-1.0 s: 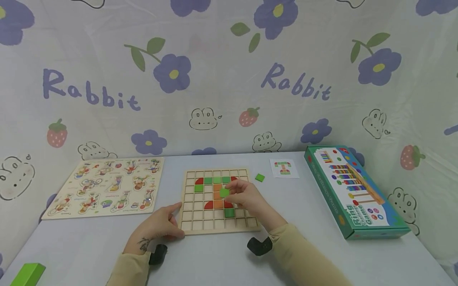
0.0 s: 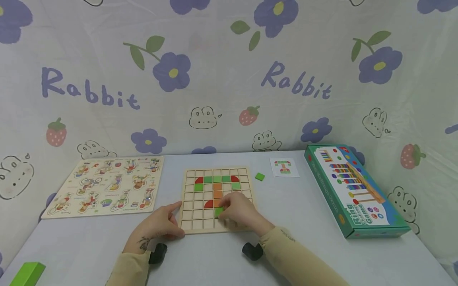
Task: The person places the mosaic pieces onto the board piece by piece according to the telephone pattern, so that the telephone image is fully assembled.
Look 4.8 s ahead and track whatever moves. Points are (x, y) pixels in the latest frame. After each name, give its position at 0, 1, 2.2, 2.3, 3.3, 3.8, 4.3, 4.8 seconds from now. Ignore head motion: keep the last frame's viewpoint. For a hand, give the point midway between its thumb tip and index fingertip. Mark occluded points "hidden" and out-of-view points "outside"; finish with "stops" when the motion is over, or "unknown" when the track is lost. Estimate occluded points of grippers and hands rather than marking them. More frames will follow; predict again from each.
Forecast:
green square mosaic tile: (260, 176) (260, 176) (259, 176) (259, 176) (255, 172) (239, 175) (216, 190) (210, 207)
right hand: (223, 207) (234, 182) (261, 175) (261, 175) (258, 171) (242, 173) (222, 186) (216, 202)

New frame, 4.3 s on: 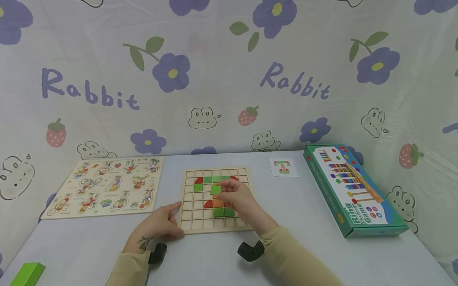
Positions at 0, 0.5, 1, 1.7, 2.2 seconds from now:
green square mosaic tile: (215, 190) (209, 207) (209, 212) stops
right hand: (221, 186) (215, 202) stops

